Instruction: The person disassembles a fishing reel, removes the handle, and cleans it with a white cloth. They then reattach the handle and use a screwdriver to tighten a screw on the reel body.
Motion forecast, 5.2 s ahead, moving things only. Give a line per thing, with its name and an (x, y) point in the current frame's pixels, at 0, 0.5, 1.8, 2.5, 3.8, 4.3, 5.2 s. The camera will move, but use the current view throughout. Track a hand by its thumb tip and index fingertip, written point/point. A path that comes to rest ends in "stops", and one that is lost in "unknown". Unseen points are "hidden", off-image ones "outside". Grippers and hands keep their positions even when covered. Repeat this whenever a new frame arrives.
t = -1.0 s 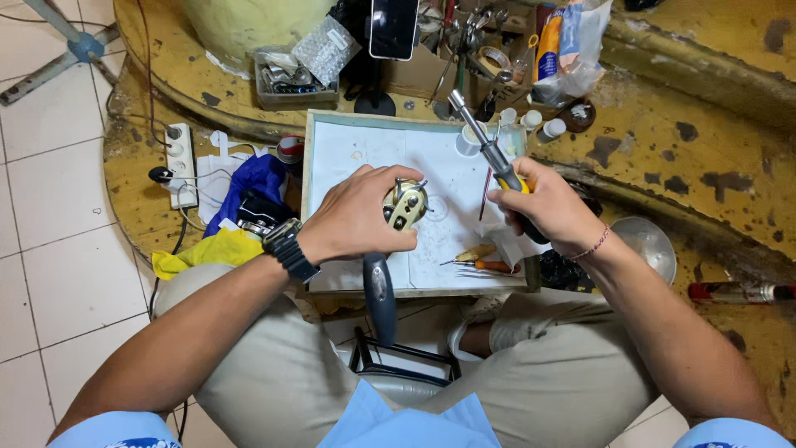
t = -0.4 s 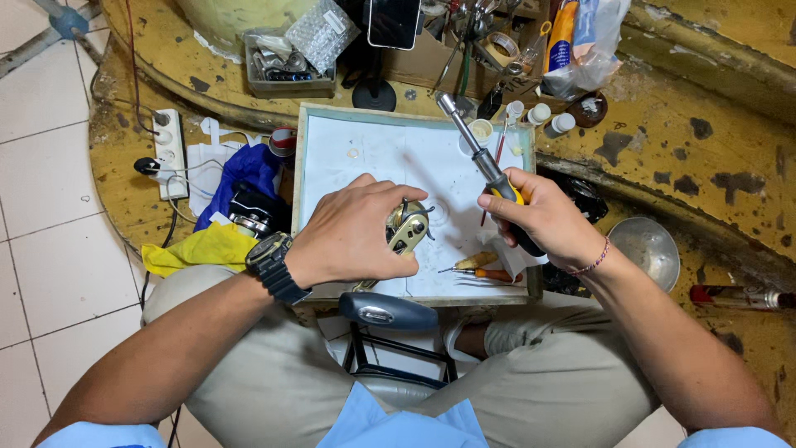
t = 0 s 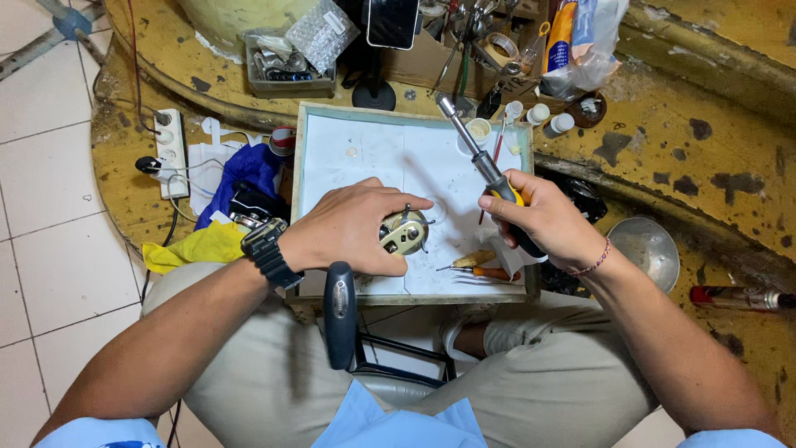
gold fishing reel with dark handle knob: (400, 234) (398, 242) (394, 199) (368, 182) (394, 192) (397, 182) (386, 187)
socket screwdriver with yellow and black handle: (491, 173) (492, 177) (485, 215) (458, 223) stops
left hand: (393, 263)/(424, 209) (393, 270)/(427, 217) (404, 226)/(405, 179) (383, 181)/(382, 158) (407, 222)/(394, 131) (371, 169)/(397, 126) (333, 152)/(382, 163)
right hand: (480, 204)/(487, 204) (484, 205)/(494, 209) (483, 231)/(492, 214) (376, 212)/(384, 160) (434, 168)/(438, 152) (429, 169)/(442, 148) (397, 213)/(421, 150)

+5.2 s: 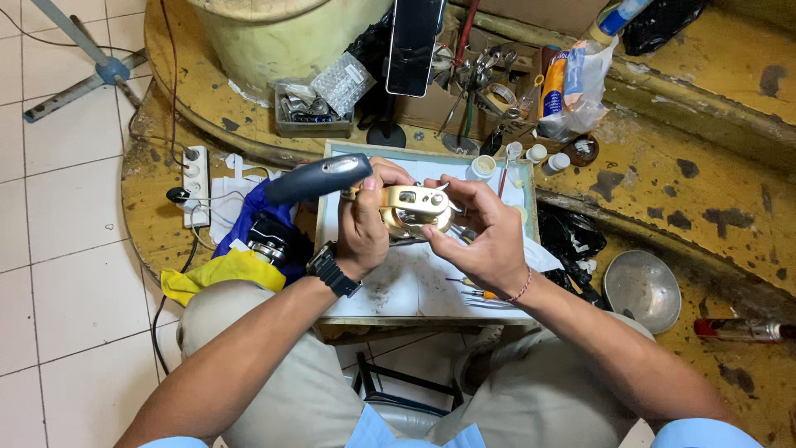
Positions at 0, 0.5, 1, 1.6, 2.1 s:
gold fishing reel with dark handle knob: (412, 209) (419, 225) (416, 223) (397, 226) (417, 236)
socket screwdriver with yellow and black handle: (477, 239) (477, 239) (477, 239) (466, 229) (467, 196)
left hand: (369, 177)/(408, 189) (373, 219)/(411, 206) (376, 227)/(417, 201) (364, 198)/(392, 183) (392, 228)/(405, 201)
right hand: (420, 233)/(441, 178) (429, 254)/(447, 191) (431, 244)/(437, 190) (471, 252)/(484, 233) (432, 229)/(447, 223)

